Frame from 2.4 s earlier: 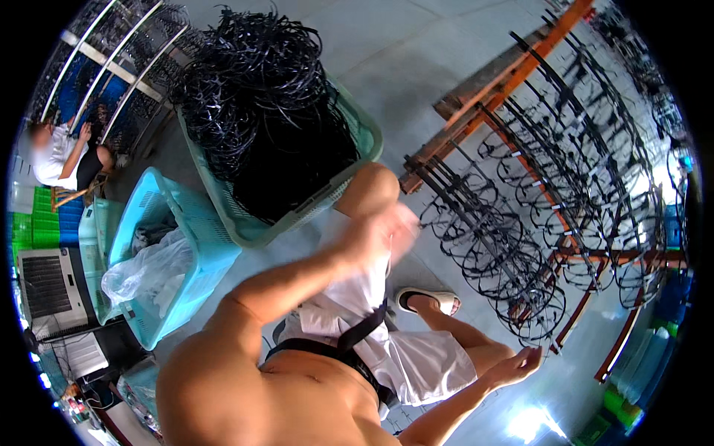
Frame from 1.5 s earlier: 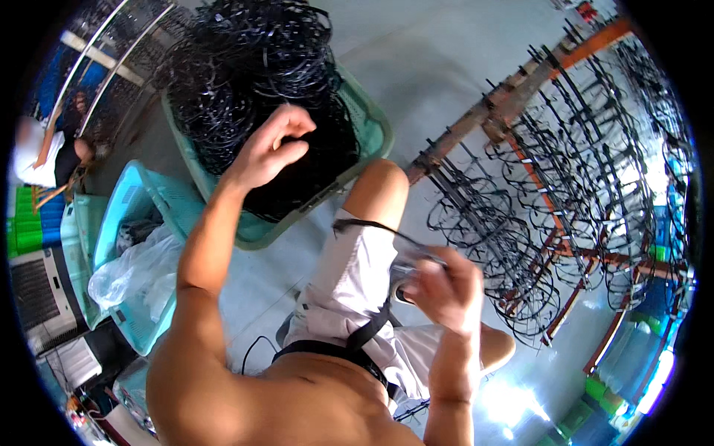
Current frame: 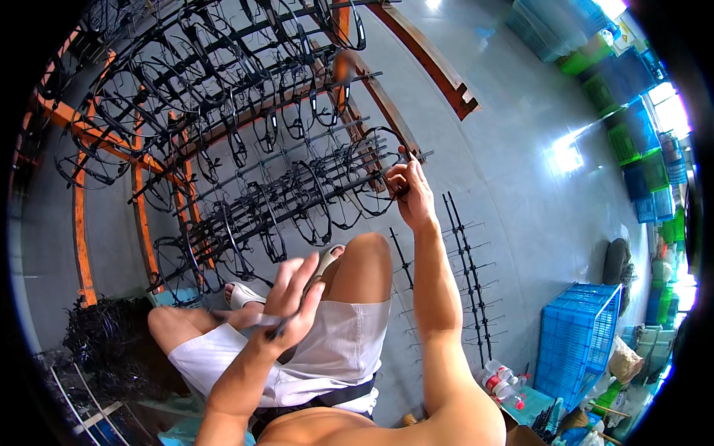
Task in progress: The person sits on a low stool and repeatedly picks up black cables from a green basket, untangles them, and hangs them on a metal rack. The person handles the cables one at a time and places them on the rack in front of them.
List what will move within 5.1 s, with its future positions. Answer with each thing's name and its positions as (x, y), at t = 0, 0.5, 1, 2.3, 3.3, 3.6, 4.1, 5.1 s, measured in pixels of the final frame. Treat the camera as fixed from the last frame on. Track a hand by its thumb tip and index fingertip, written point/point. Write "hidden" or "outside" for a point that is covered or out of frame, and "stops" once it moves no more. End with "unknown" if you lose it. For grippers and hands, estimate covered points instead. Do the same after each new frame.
black plastic glasses frame: (377, 159) (385, 166) (387, 171) (391, 166) stops
black plastic glasses frame: (262, 323) (287, 220) (298, 212) (435, 188) (341, 183) (343, 185) (348, 178) (358, 192)
left hand: (317, 288)/(316, 262) (334, 239)/(325, 234) (331, 235)/(322, 229) (327, 257)/(307, 229) (334, 239)/(328, 234) (328, 233)/(320, 228) (327, 229)/(319, 224) (340, 231)/(334, 225)
right hand: (414, 163)/(399, 155) (408, 195)/(404, 173) (403, 201)/(404, 184) (457, 214)/(441, 203) (369, 169)/(355, 166) (369, 200)/(359, 192) (364, 206)/(361, 198) (416, 188)/(411, 193)

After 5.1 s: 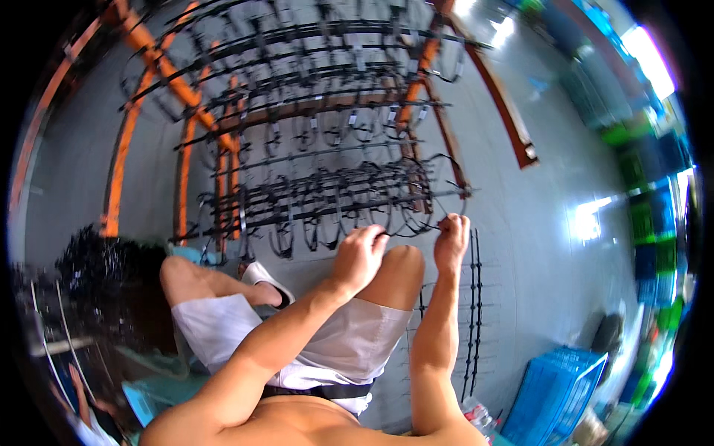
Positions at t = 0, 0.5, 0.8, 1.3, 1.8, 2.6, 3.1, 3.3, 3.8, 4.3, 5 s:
black metal rod with hooks: (324, 214) (320, 215) (335, 194) hidden hidden hidden hidden hidden hidden hidden hidden
black metal rod with hooks: hidden hidden hidden hidden hidden hidden hidden hidden (299, 225) (314, 204) (297, 213)
left hand: (385, 237)/(381, 230) (186, 256)/(179, 241) (188, 237)/(183, 231) unknown
right hand: (456, 216)/(450, 220) (466, 204)/(465, 182) (487, 189)/(494, 191) unknown

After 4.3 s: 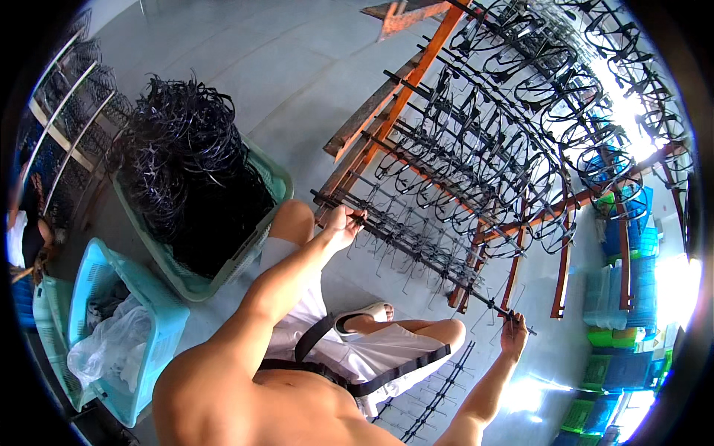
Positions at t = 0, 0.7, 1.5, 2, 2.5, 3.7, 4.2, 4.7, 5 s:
black metal rod with hooks: (430, 262) (406, 260) stops
bunch of black glasses frames: hidden hidden hidden hidden hidden (211, 238) (225, 239) (311, 279) (413, 309)
left hand: (352, 209)/(357, 211) (261, 358)/(268, 369) (227, 351)/(237, 359) (293, 394)/(306, 399) (235, 409)/(234, 415) (215, 249)/(183, 213) (200, 247)/(207, 244) (325, 258)/(332, 260) (426, 325)/(439, 308)
right hand: (525, 316)/(521, 315) (502, 319)/(497, 316) (485, 343)/(481, 344) (460, 383)/(458, 385) (463, 361)/(459, 367) (226, 213)/(224, 225) (237, 241)/(228, 235) (338, 294)/(339, 282) (512, 364)/(510, 355)

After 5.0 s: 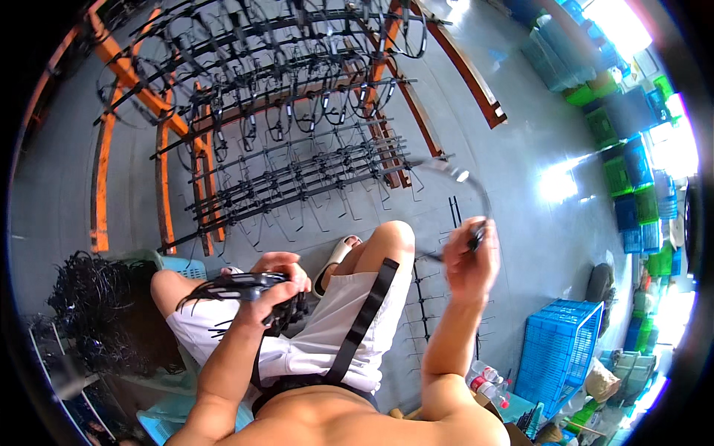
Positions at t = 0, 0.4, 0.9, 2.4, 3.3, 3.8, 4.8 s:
bunch of black glasses frames: (254, 294) (268, 339) (192, 309) (172, 334) (204, 310) (205, 307) (184, 290)
black plastic glasses frame: (474, 206) (300, 231) (182, 236) (138, 266) (177, 239) stops
left hand: (291, 292)/(291, 260) (323, 304)/(310, 275) (207, 268)/(194, 255) (190, 303)/(185, 297) (208, 278)/(200, 266) (206, 273)/(199, 263) (209, 269)/(203, 261)
right hand: (473, 230)/(459, 222) (325, 267)/(312, 261) (220, 245)/(213, 249) (153, 305)/(156, 280) (178, 229)/(182, 233) (178, 229)/(182, 233) (177, 223)/(180, 227)

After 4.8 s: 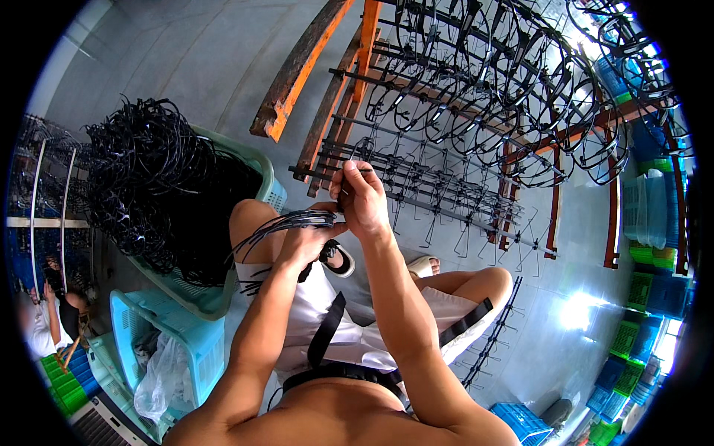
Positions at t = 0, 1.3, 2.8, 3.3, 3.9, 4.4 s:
bunch of black glasses frames: (296, 226) (296, 231) (293, 307) (289, 304) (326, 256) (325, 257)
black plastic glasses frame: hidden hidden (369, 272) (489, 246) (392, 197) (390, 194)
left hand: (346, 226)/(336, 212) (342, 220)/(335, 211) (319, 300)/(337, 288) (332, 299)/(342, 276) (386, 247)/(371, 223) (386, 238)/(383, 232)
right hand: (351, 163)/(347, 168) (344, 193)/(359, 167) (421, 267)/(404, 271) (526, 255)/(493, 260) (386, 181)/(393, 184) (385, 177)/(391, 177)

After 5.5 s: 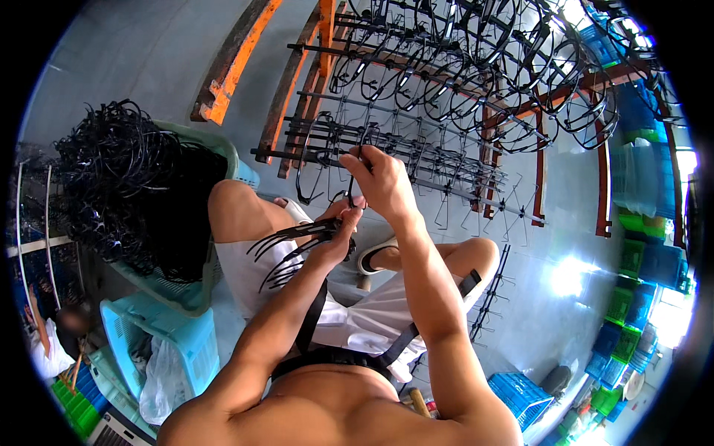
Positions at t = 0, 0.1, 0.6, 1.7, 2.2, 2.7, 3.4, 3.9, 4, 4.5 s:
bunch of black glasses frames: (299, 241) (299, 240) (295, 229) (265, 313) (281, 274) (308, 249) (305, 246) (305, 247) (307, 247) (307, 240)
black plastic glasses frame: hidden hidden hidden (391, 285) (399, 281) (404, 168) (397, 177) (404, 172) (407, 170) (403, 179)
left hand: (359, 210)/(359, 200) (358, 209)/(362, 205) (354, 208)/(350, 198) (330, 340)/(343, 321) (363, 280)/(368, 258) (359, 208)/(349, 194) (361, 206)/(353, 200) (361, 206)/(354, 202) (361, 206)/(354, 203) (361, 196)/(353, 189)
right hand: (349, 160)/(356, 159) (348, 161)/(356, 164) (358, 163)/(364, 151) (405, 253)/(382, 268) (451, 270)/(438, 277) (410, 153)/(408, 158) (397, 159)/(398, 164) (407, 157)/(407, 162) (409, 156)/(410, 161) (402, 172)/(404, 177)

